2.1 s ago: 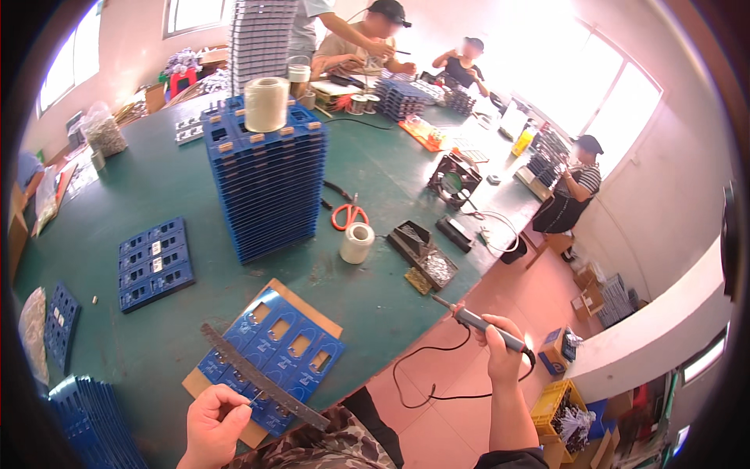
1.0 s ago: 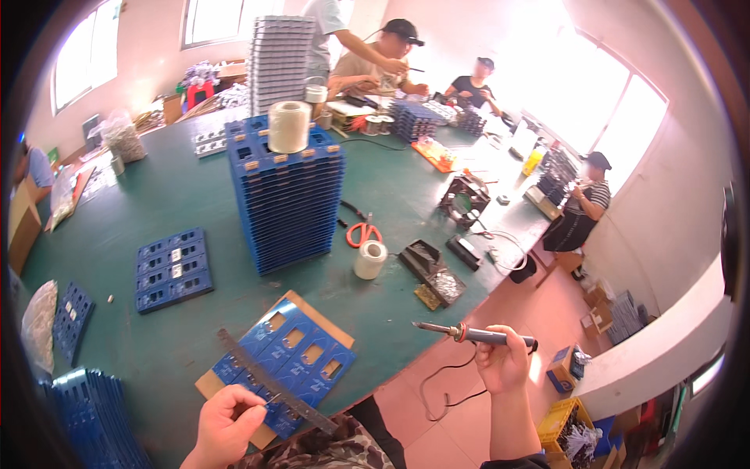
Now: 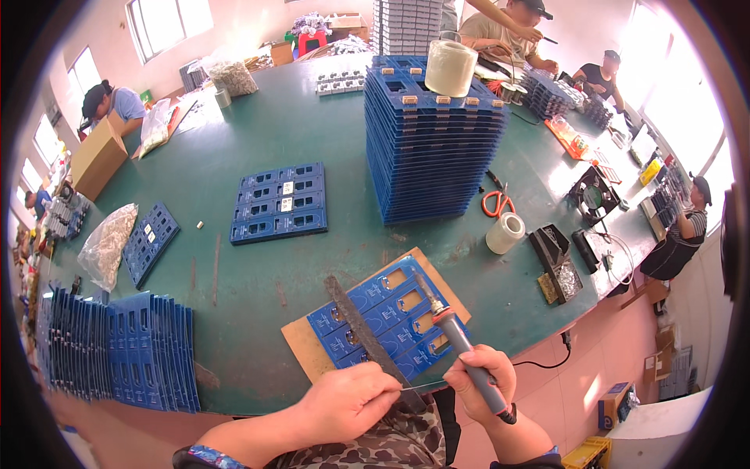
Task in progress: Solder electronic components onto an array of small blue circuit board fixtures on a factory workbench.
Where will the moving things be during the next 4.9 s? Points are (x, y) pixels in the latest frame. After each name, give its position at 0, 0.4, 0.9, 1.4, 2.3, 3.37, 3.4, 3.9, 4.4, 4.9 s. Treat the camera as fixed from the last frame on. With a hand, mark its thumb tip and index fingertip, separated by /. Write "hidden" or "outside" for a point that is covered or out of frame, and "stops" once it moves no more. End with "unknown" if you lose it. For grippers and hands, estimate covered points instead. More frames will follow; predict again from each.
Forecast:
gray and red soldering iron: (461, 341) (480, 328) (458, 328) (455, 331) (458, 339) (471, 353) (471, 353) (472, 358) (474, 362) (468, 358)
thin solder wire: (420, 387) (360, 311) (365, 316) (369, 317) hidden (391, 335) (391, 335) (394, 340) (399, 343) (441, 396)
left hand: (393, 398)/(395, 393) (329, 327)/(336, 320) (335, 327)/(344, 319) (339, 327)/(350, 320) unknown
right hand: (443, 378)/(465, 354) (498, 350)/(491, 322) (468, 342)/(466, 324) (462, 347)/(465, 328) (465, 353)/(468, 336) (480, 368)/(482, 351) (480, 368)/(482, 351) (480, 373)/(483, 356) (482, 375)/(485, 360) (470, 398)/(474, 365)

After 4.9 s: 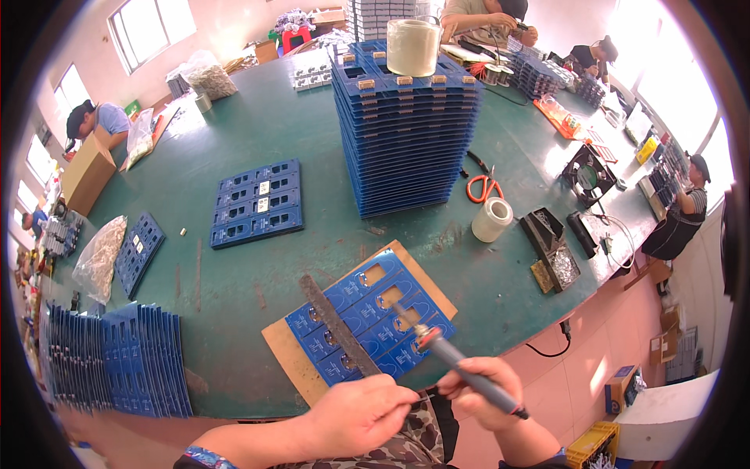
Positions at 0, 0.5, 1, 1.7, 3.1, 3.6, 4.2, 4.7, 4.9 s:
gray and red soldering iron: (454, 356) (456, 366) (479, 377) (476, 379) (468, 385) (357, 446) (468, 390) (381, 329) (378, 328)
thin solder wire: (425, 397) (426, 404) (382, 360) (387, 362) (420, 424) outside hidden hidden hidden
left hand: (402, 411)/(413, 399) (396, 418)/(406, 408) (353, 373)/(364, 364) (360, 376)/(370, 368) (388, 435)/(400, 429) outside (234, 415)/(278, 425) (338, 387)/(335, 379) (336, 383)/(330, 379)
right hand: (457, 400)/(461, 364) (451, 396)/(462, 373) (491, 390)/(488, 374) (486, 392)/(485, 375) (460, 436)/(484, 394) outside (426, 405)/(443, 408) (361, 369)/(370, 344) (366, 364)/(367, 346)

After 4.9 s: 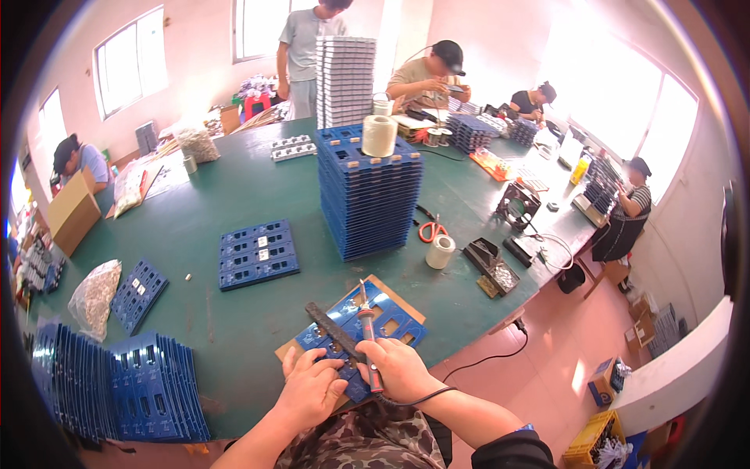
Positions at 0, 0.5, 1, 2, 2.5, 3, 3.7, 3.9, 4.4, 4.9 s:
gray and red soldering iron: (369, 335) (459, 304) (450, 337) (345, 373) (336, 374) (341, 371) (347, 368) stops
long dark metal bar: (345, 341) (437, 307) (443, 315) stops
left hand: (344, 382)/(336, 385) (343, 381)/(336, 380) (343, 391)/(334, 383) (360, 396)/(354, 391) (351, 404)/(343, 394) (353, 399)/(345, 390) (360, 397)/(351, 389) stops
right hand: (364, 366)/(364, 349) (447, 331)/(452, 318) (429, 370)/(441, 352) outside/(374, 449) (460, 306)/(462, 304) (455, 311)/(454, 310) (496, 291)/(495, 290) (491, 303)/(491, 302) (498, 290)/(496, 289) (488, 301)/(485, 300)

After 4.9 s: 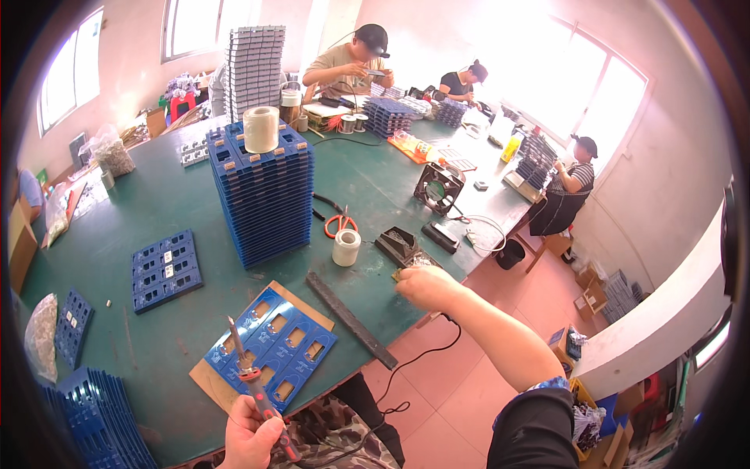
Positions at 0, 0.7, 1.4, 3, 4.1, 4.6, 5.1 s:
left hand: (275, 420)/(266, 411) (272, 424)/(263, 414) (274, 426)/(263, 415) (279, 426)/(265, 415) (280, 428)/(266, 417) (283, 432)/(270, 420) (288, 413)/(280, 398)
right hand: (410, 295)/(406, 293) (428, 306)/(426, 304) (424, 306)/(422, 303) (429, 291)/(425, 288) (438, 274)/(438, 273) (428, 299)/(430, 297) outside/(317, 468)

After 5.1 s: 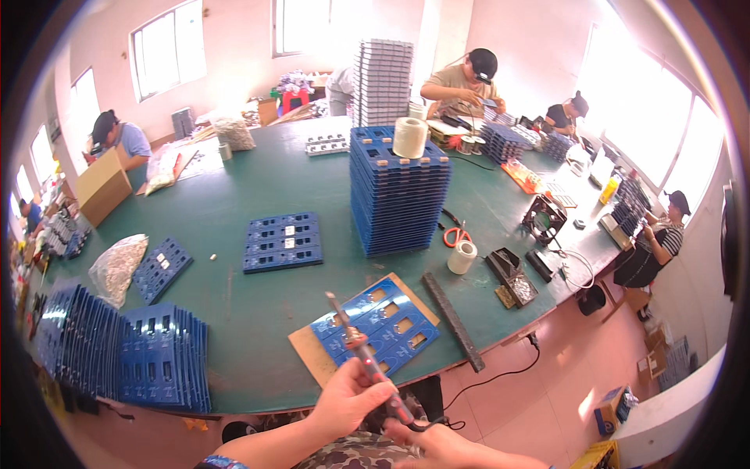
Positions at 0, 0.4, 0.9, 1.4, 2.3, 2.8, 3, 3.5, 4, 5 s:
gray and red soldering iron: (368, 360) (391, 399) (541, 352) (587, 311) (526, 264) (523, 278) stops
blue circuit board panel: (375, 329) (375, 329) (375, 329) (375, 329) (375, 329) (375, 329) (375, 333) (376, 335) (334, 340) (157, 352)
left hand: (385, 386)/(381, 372) (397, 422)/(397, 415) unknown
right hand: outside/(379, 448) (438, 419)/(427, 394) (563, 383)/(560, 368) (603, 344)/(600, 330) (546, 283)/(538, 282) (478, 314)/(473, 313) (424, 309)/(427, 304) (425, 313)/(429, 309) (390, 292)/(385, 292) (178, 306)/(182, 292)

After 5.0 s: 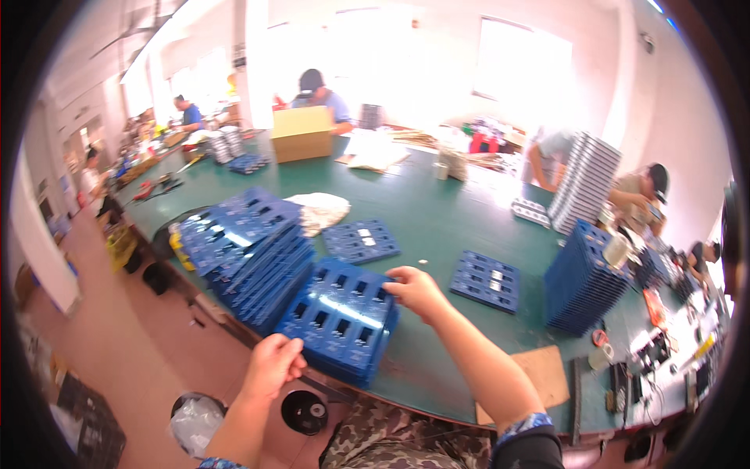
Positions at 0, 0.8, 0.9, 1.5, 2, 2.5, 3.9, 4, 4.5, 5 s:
blue board stack with white labels: (485, 281) (485, 281) (483, 280) (477, 278) (424, 233) (363, 238) stops
left hand: (296, 342)/(294, 353) (435, 418)/(433, 414) (434, 416)/(432, 413) (428, 424)/(429, 420) (430, 421)/(432, 418) (430, 421)/(432, 415) (429, 422)/(432, 417) (429, 422)/(432, 417) (426, 427)/(428, 428) (421, 414)/(421, 410)
right hand: (384, 286)/(387, 275) (501, 291)/(515, 294) (499, 292)/(516, 295) (498, 288)/(511, 285) (450, 239)/(449, 239) (384, 240)/(384, 248) (414, 268)/(416, 267) (396, 259)/(397, 257) (303, 215)/(300, 210) (421, 291)/(424, 289)

